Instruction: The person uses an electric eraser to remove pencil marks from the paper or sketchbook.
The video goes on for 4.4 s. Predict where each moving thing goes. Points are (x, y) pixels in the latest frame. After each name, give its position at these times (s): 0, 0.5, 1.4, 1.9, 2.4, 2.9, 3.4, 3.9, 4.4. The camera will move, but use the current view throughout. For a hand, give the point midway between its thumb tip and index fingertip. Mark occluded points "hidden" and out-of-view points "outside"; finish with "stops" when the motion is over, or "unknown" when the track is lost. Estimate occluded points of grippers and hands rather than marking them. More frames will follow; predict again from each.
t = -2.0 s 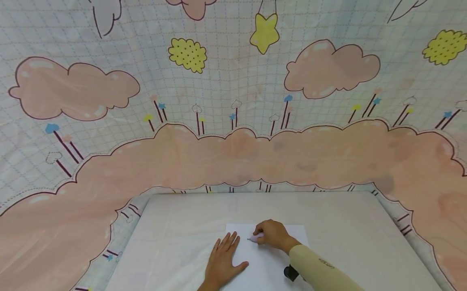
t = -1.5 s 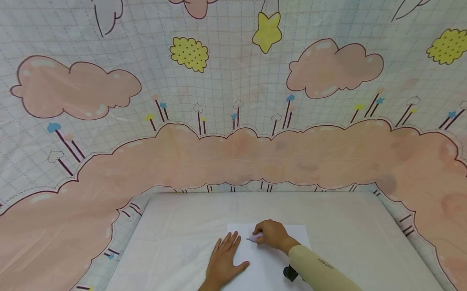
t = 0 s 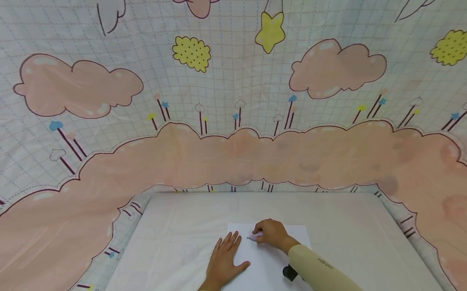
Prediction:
light purple electric eraser: (255, 236) (258, 236) (287, 229) (298, 234) (321, 236) (327, 240) (327, 242) (326, 243) hidden
right hand: (250, 237) (252, 238) (279, 230) (292, 234) (314, 236) (321, 243) stops

